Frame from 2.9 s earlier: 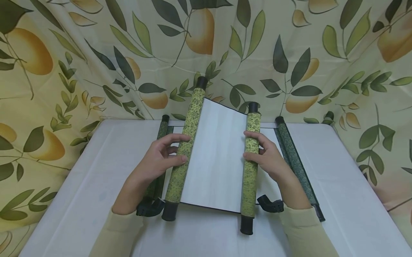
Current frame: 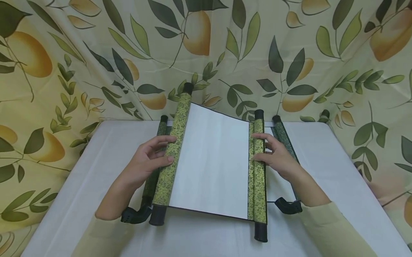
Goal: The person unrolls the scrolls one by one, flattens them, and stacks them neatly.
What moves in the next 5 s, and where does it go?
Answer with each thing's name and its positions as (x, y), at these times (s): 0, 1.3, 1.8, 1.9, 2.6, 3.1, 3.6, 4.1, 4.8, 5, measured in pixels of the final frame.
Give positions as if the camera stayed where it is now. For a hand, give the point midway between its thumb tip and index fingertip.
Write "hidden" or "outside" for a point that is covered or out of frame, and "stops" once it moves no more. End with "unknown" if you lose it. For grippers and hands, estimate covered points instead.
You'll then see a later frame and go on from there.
left hand: (182, 149) (179, 154) (177, 156) (178, 156) (175, 157) (173, 159) (172, 157) (168, 159) (167, 159) (165, 157)
right hand: (260, 145) (264, 143) (266, 142) (267, 141) (270, 143) stops

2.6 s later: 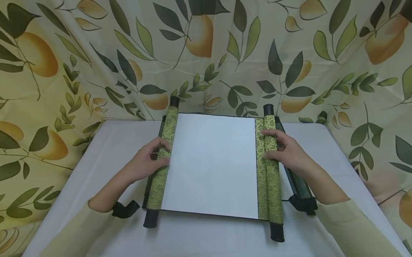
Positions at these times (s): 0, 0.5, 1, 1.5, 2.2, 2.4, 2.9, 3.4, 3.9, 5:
left hand: (178, 155) (175, 157) (174, 156) (170, 157) (170, 157) (167, 155) (166, 156) (164, 154) (162, 156) (157, 153)

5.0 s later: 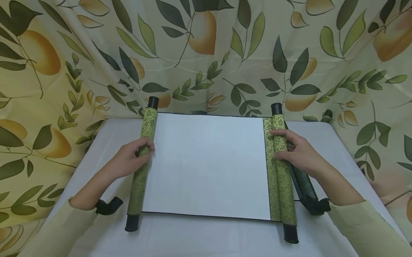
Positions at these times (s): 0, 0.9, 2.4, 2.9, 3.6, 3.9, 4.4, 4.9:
light green patterned scroll with white paper: (210, 164) (208, 165) (206, 165) (205, 166) stops
left hand: (160, 152) (153, 153) (147, 152) (143, 150) (139, 150) (137, 150) (139, 151) (142, 147)
right hand: (279, 143) (279, 144) (281, 144) (282, 144) (282, 144) (282, 145) (278, 148) (271, 146)

